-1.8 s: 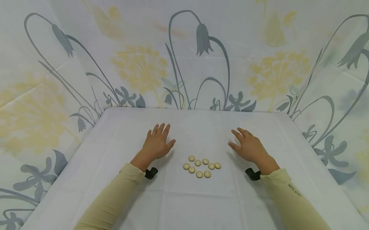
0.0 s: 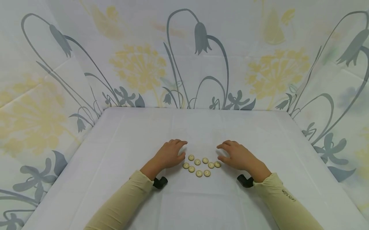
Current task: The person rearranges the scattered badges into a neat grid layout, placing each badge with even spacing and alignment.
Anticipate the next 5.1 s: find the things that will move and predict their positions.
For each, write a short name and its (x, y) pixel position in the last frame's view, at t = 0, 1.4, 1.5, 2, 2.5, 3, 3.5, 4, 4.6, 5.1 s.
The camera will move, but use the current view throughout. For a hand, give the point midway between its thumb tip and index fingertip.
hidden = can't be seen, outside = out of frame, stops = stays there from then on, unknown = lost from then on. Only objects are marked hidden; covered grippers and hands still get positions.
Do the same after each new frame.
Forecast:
round cream badge: (217, 164) (217, 164) (217, 164) (216, 164) (216, 162) (215, 157) (214, 152) (211, 146) (210, 141) (209, 138)
left hand: (187, 147) (189, 164) stops
right hand: (219, 153) (218, 164) (218, 164) (217, 165) (218, 163) (217, 157) (214, 152) (211, 147) (209, 142) (209, 137)

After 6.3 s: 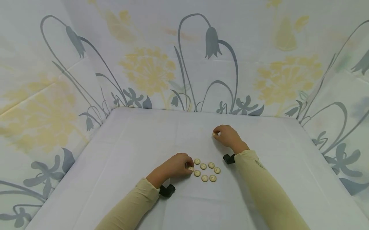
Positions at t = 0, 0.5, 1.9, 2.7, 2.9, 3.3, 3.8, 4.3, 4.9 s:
right hand: (215, 134) (215, 133) (216, 135) (216, 138) (215, 139) (216, 141) (215, 144) (214, 148) (213, 155)

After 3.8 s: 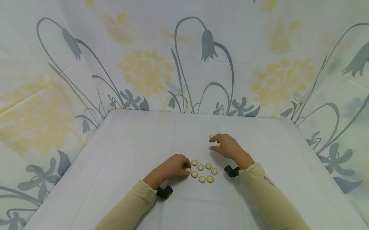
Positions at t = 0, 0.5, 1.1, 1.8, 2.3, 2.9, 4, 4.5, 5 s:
round cream badge: (208, 166) (208, 166) (208, 166) (208, 166) (208, 166) (208, 165) (205, 160) (204, 155) (204, 149)
right hand: (212, 145) (211, 149) (210, 156) (209, 162) (208, 165) (208, 166) (205, 161) (204, 155) (204, 149)

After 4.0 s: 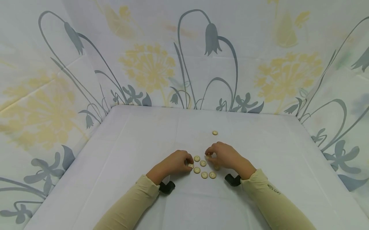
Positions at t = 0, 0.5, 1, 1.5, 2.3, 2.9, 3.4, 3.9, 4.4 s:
round cream badge: (208, 157) (207, 151) (207, 146) (208, 143) (208, 140) (209, 137) (209, 136) stops
right hand: (208, 158) (207, 152) (207, 145) (208, 142) (208, 139) (209, 136) (209, 134) stops

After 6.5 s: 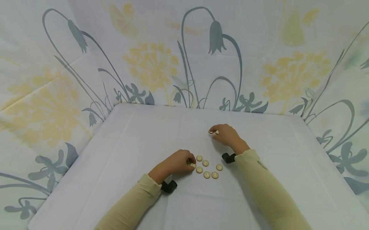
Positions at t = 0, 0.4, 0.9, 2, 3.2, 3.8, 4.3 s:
right hand: (213, 133) (214, 136) (216, 143) (219, 154) (221, 167) stops

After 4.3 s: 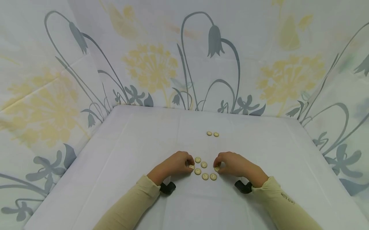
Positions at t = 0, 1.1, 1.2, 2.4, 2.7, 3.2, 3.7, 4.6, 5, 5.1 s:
round cream badge: (217, 169) (215, 161) (214, 160) (208, 147) (206, 145) (206, 140) (205, 137) (204, 135) stops
right hand: (218, 169) (216, 162) (215, 160) (208, 147) (206, 145) (206, 141) (205, 137) (205, 134) stops

